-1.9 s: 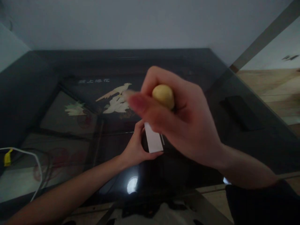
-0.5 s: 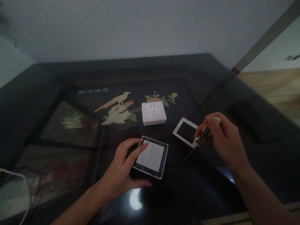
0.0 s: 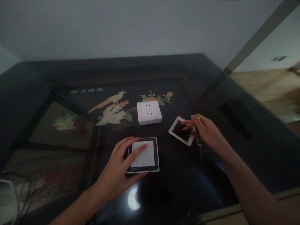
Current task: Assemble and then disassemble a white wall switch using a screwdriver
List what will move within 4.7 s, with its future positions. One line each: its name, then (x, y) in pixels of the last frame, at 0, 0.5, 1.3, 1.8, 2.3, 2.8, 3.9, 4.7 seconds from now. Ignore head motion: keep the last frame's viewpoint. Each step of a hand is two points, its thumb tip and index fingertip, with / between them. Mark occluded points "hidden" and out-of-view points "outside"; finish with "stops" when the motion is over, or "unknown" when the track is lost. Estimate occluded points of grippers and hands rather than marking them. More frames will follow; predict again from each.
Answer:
yellow and black screwdriver: (199, 139) (197, 137) (195, 142) (189, 141) (186, 146) (178, 150) (177, 157) (172, 151)
white switch cover frame: (182, 131) (176, 131) stops
left hand: (141, 166)/(146, 145) (146, 168)/(148, 143) (153, 164)/(150, 138) (148, 161)/(148, 138) (148, 163)/(149, 140) stops
right hand: (189, 115)/(188, 125) (194, 112)/(192, 127) (204, 131)/(198, 136) (190, 144)/(184, 138) (186, 149)/(178, 146) (182, 150)/(172, 149) (180, 160)/(173, 155) (190, 152)/(177, 150)

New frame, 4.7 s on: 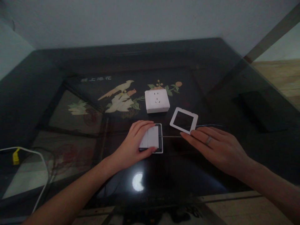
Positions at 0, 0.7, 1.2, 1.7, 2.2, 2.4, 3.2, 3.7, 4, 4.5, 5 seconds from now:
yellow and black screwdriver: (178, 137) (171, 150) (178, 142) (185, 139) (186, 140) (187, 140) (188, 135) (194, 135) (196, 136) (194, 139) (190, 138)
square wall switch base: (150, 138) (157, 145) (157, 145) (158, 151) stops
white rocker button: (153, 137) (152, 143) (146, 142) (147, 150) (154, 121) (156, 122) stops
white rocker button: (144, 141) hidden hidden (153, 154) (149, 151) stops
left hand: (154, 146)/(157, 126) (159, 153)/(162, 131) (153, 145)/(158, 129) (147, 149)/(157, 136) (149, 121)/(155, 117) (151, 119)/(158, 118) (143, 128)/(151, 125) (151, 161)/(153, 133) (152, 161)/(154, 134) (156, 164)/(157, 133) (155, 163)/(155, 134)
right hand: (197, 138)/(184, 137) (177, 149)/(168, 151) (181, 144)/(173, 142) (188, 141)/(180, 139) (188, 142)/(180, 139) (189, 142)/(180, 139) (195, 140)/(187, 132) (199, 132)/(203, 126) (202, 131)/(207, 130) (197, 140)/(201, 138) (195, 140)/(189, 134)

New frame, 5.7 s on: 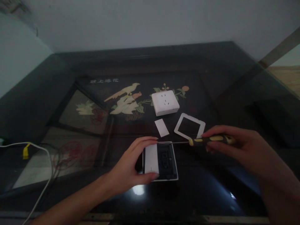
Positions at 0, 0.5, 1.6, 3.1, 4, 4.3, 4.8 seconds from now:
yellow and black screwdriver: (201, 141) (206, 134) (226, 153) (192, 162) (188, 161) (186, 158) (186, 174)
white rocker button: (151, 159) (151, 125) stops
left hand: (158, 175)/(158, 144) (154, 131)/(153, 116) (149, 141)/(156, 139) (150, 142)/(156, 143) stops
right hand: (204, 143)/(201, 138) (211, 138)/(217, 125) (236, 144)/(238, 141) (178, 174)/(174, 155) (190, 163)/(177, 155) (195, 162)/(167, 149) (192, 173)/(154, 156)

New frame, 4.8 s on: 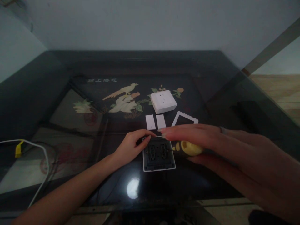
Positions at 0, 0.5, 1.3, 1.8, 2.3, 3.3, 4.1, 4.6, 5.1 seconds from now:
yellow and black screwdriver: (186, 148) (186, 141) (183, 139) (181, 127) (184, 130) (186, 138) (184, 133) (186, 136) (185, 130)
left hand: (150, 137)/(155, 137) (149, 137)/(155, 138) (160, 174)/(165, 137) (161, 164)/(162, 135) (148, 136)/(156, 134) stops
right hand: (189, 148)/(161, 136) (193, 142)/(167, 130) (184, 139)/(166, 127) (184, 129)/(166, 115) (190, 132)/(170, 120) (185, 146)/(173, 128) (190, 137)/(169, 124) (192, 139)/(172, 126) (191, 135)/(170, 118)

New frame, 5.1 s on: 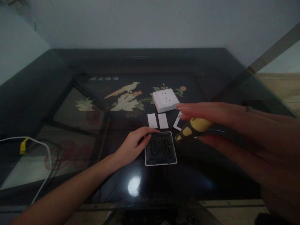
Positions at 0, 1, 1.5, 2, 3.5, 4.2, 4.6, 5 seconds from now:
right hand: (198, 134)/(176, 115) (187, 138)/(177, 123) (181, 133)/(175, 118) (184, 133)/(175, 119) (194, 132)/(178, 117) (179, 136)/(176, 119) (184, 137)/(176, 122) (186, 137)/(172, 122)

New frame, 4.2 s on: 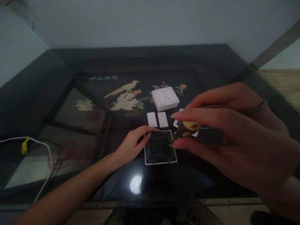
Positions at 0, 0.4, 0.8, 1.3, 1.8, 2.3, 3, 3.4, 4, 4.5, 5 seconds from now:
yellow and black screwdriver: (186, 129) (186, 131) (187, 132) (185, 130) (184, 132) (184, 130) (185, 127) (185, 125) (183, 125) (178, 121) (168, 135)
square wall switch base: (160, 147) (160, 147) (161, 147) (160, 147) (160, 147) (160, 147) (161, 147) (160, 147) (160, 147) (160, 147) (164, 166)
left hand: (150, 135)/(158, 132) (150, 134)/(158, 132) (150, 134)/(158, 132) (150, 134)/(158, 132) (150, 134)/(158, 132) (150, 134)/(158, 132) (150, 134)/(158, 132) (150, 134)/(158, 132) (150, 134)/(158, 132) (149, 134)/(157, 131) (169, 136)/(186, 109)
right hand: (176, 135)/(173, 118) (182, 136)/(173, 120) (183, 135)/(169, 121) (179, 136)/(171, 118) (173, 137)/(170, 120) (173, 136)/(169, 116) (187, 127)/(168, 113) (184, 130)/(166, 116) (174, 135)/(166, 115) (177, 131)/(168, 111) (164, 147)/(155, 124)

